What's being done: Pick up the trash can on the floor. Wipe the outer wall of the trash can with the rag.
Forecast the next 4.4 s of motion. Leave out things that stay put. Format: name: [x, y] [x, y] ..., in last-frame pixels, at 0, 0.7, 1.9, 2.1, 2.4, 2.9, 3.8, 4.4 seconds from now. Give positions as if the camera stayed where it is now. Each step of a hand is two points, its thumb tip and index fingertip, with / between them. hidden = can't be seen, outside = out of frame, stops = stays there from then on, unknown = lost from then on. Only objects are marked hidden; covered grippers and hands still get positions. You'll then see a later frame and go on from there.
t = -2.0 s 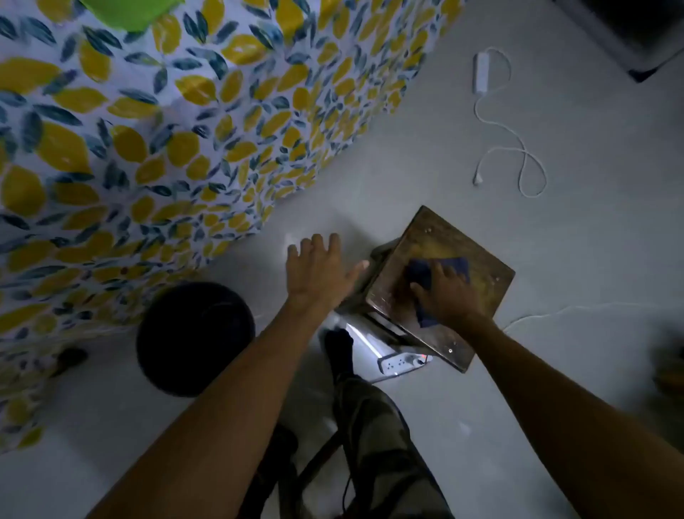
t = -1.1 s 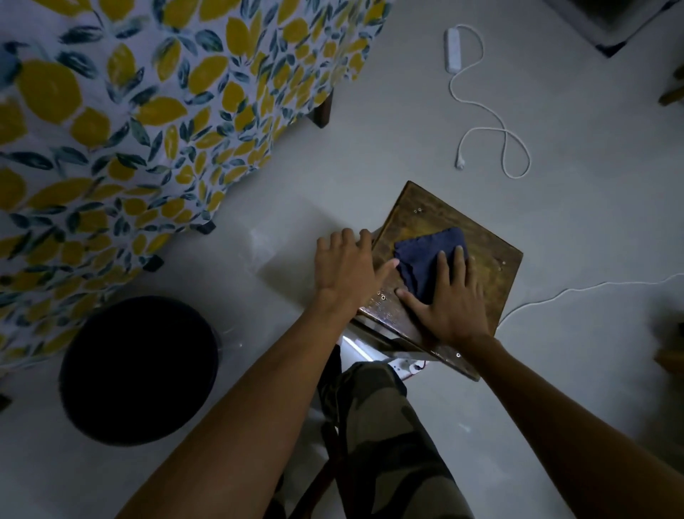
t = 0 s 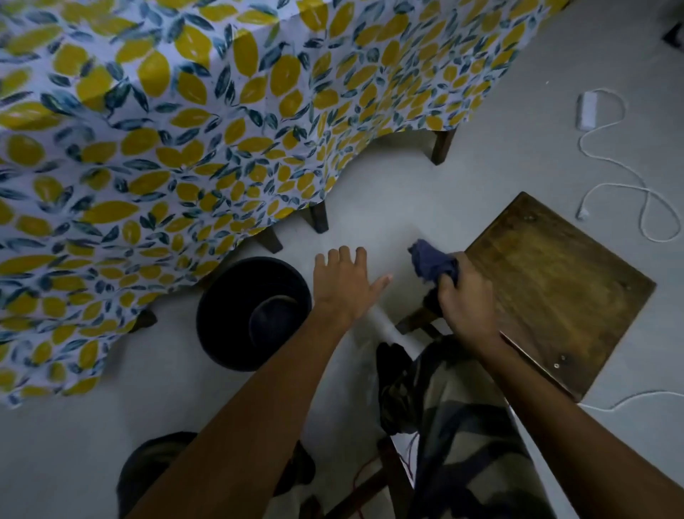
dark blue rag: [434, 264] [363, 284] [360, 290] [360, 288] [361, 289] [358, 292] [343, 269] [335, 281]
black plastic trash can: [254, 314] [253, 312] [286, 290] [301, 293] [310, 296] [311, 289] stops
left hand: [387, 275]/[354, 256] [320, 298]/[299, 286] [284, 274]/[292, 249] [280, 275]/[292, 258] [281, 277]/[287, 265] [313, 275]/[284, 252] [303, 253]/[289, 244] [316, 260]/[293, 245]
right hand: [445, 276]/[441, 267] [374, 271]/[365, 273] [367, 274]/[362, 277] [368, 272]/[363, 274] [369, 273]/[363, 276] [368, 278]/[361, 281] [340, 278]/[342, 278] [323, 296]/[327, 286]

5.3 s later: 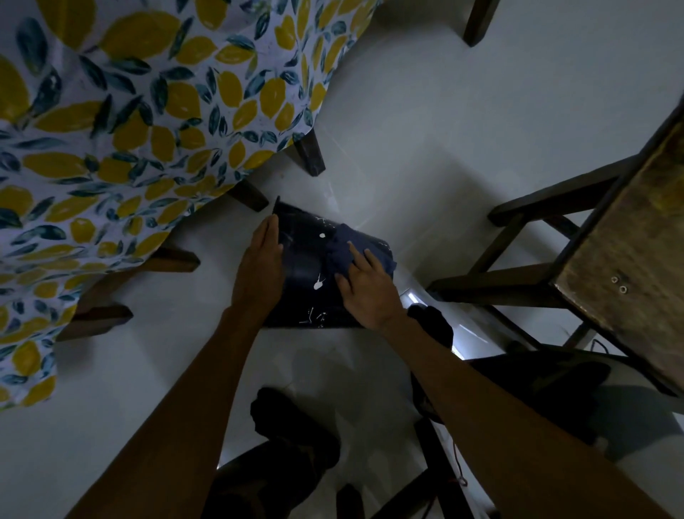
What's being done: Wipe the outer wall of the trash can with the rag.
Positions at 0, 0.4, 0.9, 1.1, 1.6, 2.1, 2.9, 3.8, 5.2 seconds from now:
dark blue rag: [357, 256] [346, 246] [342, 275] [345, 263] [344, 283] [343, 289] [338, 275] [349, 250] [334, 278]
black plastic trash can: [320, 271] [324, 273] [329, 290] [329, 291] [329, 292] [334, 290] [336, 297] [334, 292] [332, 288]
left hand: [279, 247]/[268, 217] [282, 256]/[276, 224] [297, 267]/[277, 232] [296, 273]/[287, 245] [298, 267]/[287, 240] [301, 266]/[289, 237] [303, 269]/[290, 241] [290, 263]/[287, 240] [309, 273]/[309, 236]
right hand: [338, 275]/[342, 259] [325, 259]/[329, 244] [332, 304]/[335, 288] [332, 281]/[337, 264] [332, 307]/[334, 288] [331, 321]/[335, 309] [333, 292]/[338, 274] [354, 248]/[353, 251] [343, 303]/[338, 271]

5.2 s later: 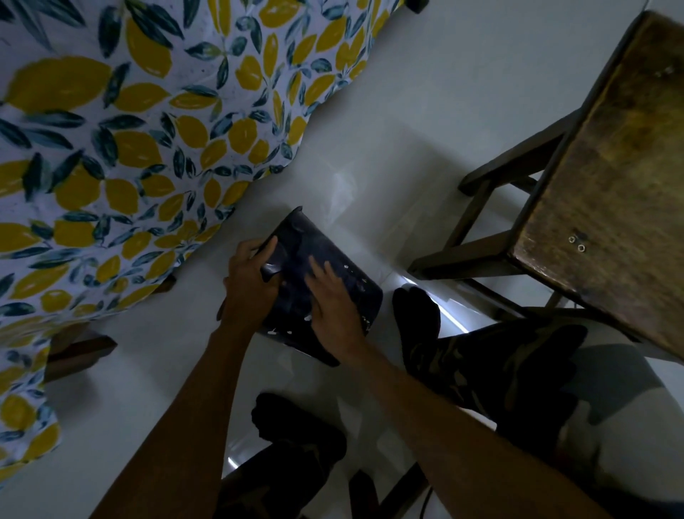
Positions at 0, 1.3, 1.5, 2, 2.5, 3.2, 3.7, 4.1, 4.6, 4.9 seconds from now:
dark blue rag: [307, 276] [314, 282] [315, 291] [307, 282] [339, 299] [332, 289] [344, 299] [341, 262] [339, 258] [315, 277]
left hand: [280, 276]/[274, 238] [278, 274]/[268, 239] [280, 274]/[270, 239] [279, 266]/[270, 233] [284, 265]/[273, 233] [283, 259]/[271, 228] [280, 265]/[269, 233] [276, 268]/[264, 238] [281, 262]/[271, 231] [280, 263]/[270, 232]
right hand: [320, 300]/[309, 269] [332, 284]/[326, 268] [329, 289]/[318, 272] [322, 306]/[305, 286] [352, 318]/[340, 292] [349, 293]/[340, 277] [360, 318]/[351, 294] [351, 267]/[342, 258] [341, 278]/[335, 256] [327, 305]/[316, 270]

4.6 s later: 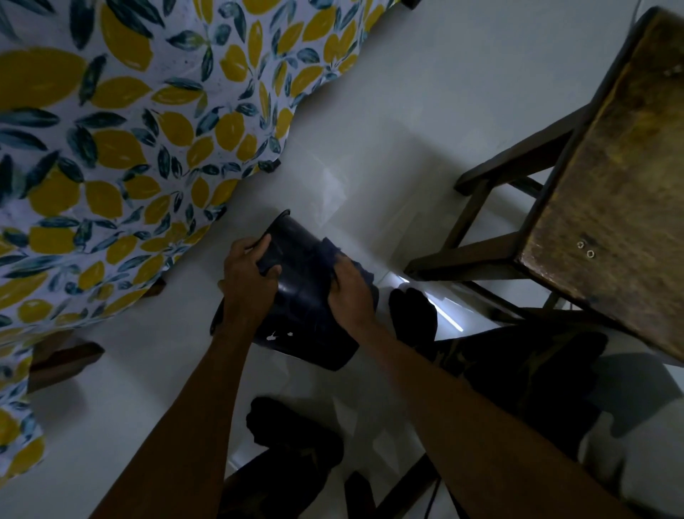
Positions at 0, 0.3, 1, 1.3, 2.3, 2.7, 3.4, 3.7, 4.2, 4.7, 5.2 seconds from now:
dark blue rag: [336, 261] [311, 281] [345, 248] [334, 274] [352, 270] [320, 271] [304, 267] [343, 258] [310, 262] [306, 258] [303, 264]
black plastic trash can: [298, 292] [301, 292] [311, 265] [311, 261] [304, 276] [301, 275] [299, 280] [302, 276] stops
left hand: [276, 267]/[265, 235] [275, 267]/[264, 235] [274, 256]/[246, 250] [273, 223]/[260, 249] [299, 292]/[262, 231] [289, 318]/[257, 238] [289, 318]/[257, 241] [294, 311]/[262, 232] [293, 310]/[265, 233] [298, 307]/[269, 234] [300, 307]/[272, 232]
right hand: [338, 282]/[331, 259] [324, 310]/[312, 274] [352, 279]/[345, 247] [333, 312]/[317, 281] [349, 295]/[351, 264] [319, 305]/[308, 267] [305, 278]/[296, 244] [349, 271]/[346, 255] [319, 284]/[316, 260] [311, 278]/[309, 250] [298, 282]/[298, 249]

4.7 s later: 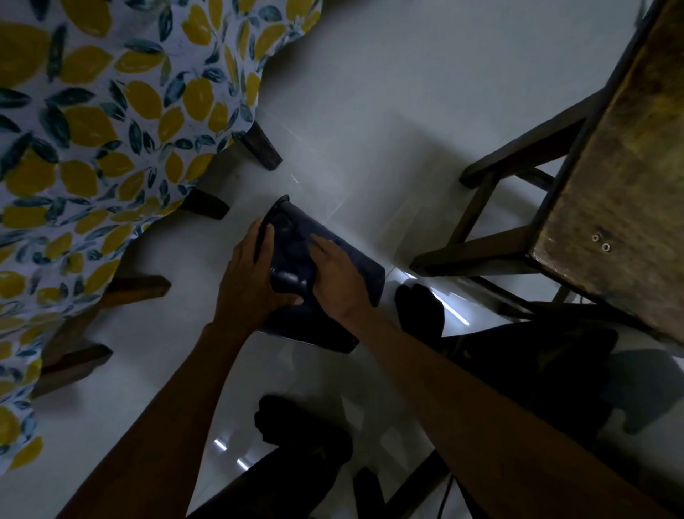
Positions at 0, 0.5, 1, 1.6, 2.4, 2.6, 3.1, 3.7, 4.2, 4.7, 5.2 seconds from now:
dark blue rag: [310, 257] [307, 263] [363, 280] [348, 283] [356, 331] [373, 305] [363, 259] [366, 255] [350, 271] [314, 258] [289, 258]
black plastic trash can: [310, 276] [311, 275] [312, 277] [311, 280] [315, 278] [315, 278] [314, 280] [312, 255] [312, 273] [307, 274] [302, 281]
left hand: [303, 307]/[272, 234] [305, 306]/[275, 231] [312, 299]/[275, 233] [304, 310]/[268, 243] [316, 296]/[277, 232] [316, 293]/[276, 230] [316, 257]/[266, 212] [260, 253]/[248, 235] [309, 308]/[268, 232] [306, 300]/[260, 238] [308, 311]/[248, 251]
right hand: [315, 277]/[313, 248] [303, 281]/[302, 248] [363, 306]/[362, 280] [342, 306]/[340, 279] [349, 346]/[366, 318] [378, 316]/[377, 309] [373, 266]/[369, 262] [363, 280]/[366, 250] [343, 298]/[338, 279] [312, 292]/[304, 262] [298, 283]/[294, 255]

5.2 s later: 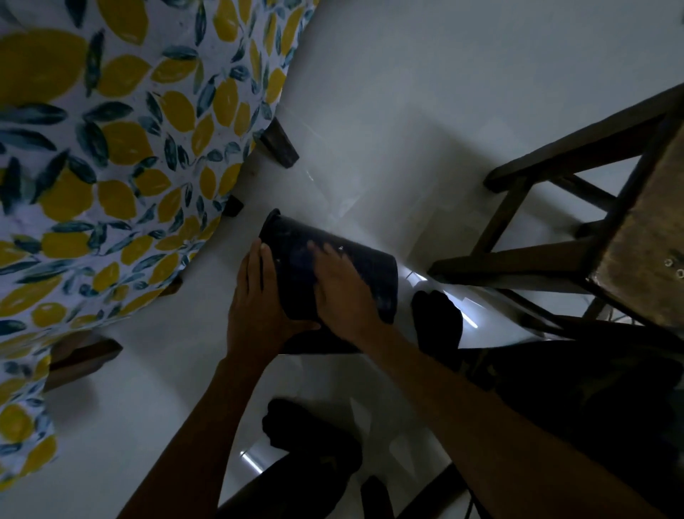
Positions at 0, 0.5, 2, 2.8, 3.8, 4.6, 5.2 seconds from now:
dark blue rag: [307, 262] [295, 260] [324, 237] [410, 286] [356, 291] [332, 241] [339, 289]
black plastic trash can: [321, 287] [323, 286] [327, 296] [335, 317] [331, 293] [325, 293] [328, 304]
left hand: [326, 320]/[265, 253] [302, 285]/[269, 237] [325, 357]/[285, 275] [325, 353]/[305, 254] [308, 360]/[285, 267] [305, 355]/[285, 266] [295, 348]/[292, 272]
right hand: [316, 288]/[312, 259] [290, 291]/[282, 259] [336, 246]/[335, 243] [416, 301]/[420, 290] [348, 321]/[350, 285] [338, 247]/[337, 233] [340, 311]/[343, 282]

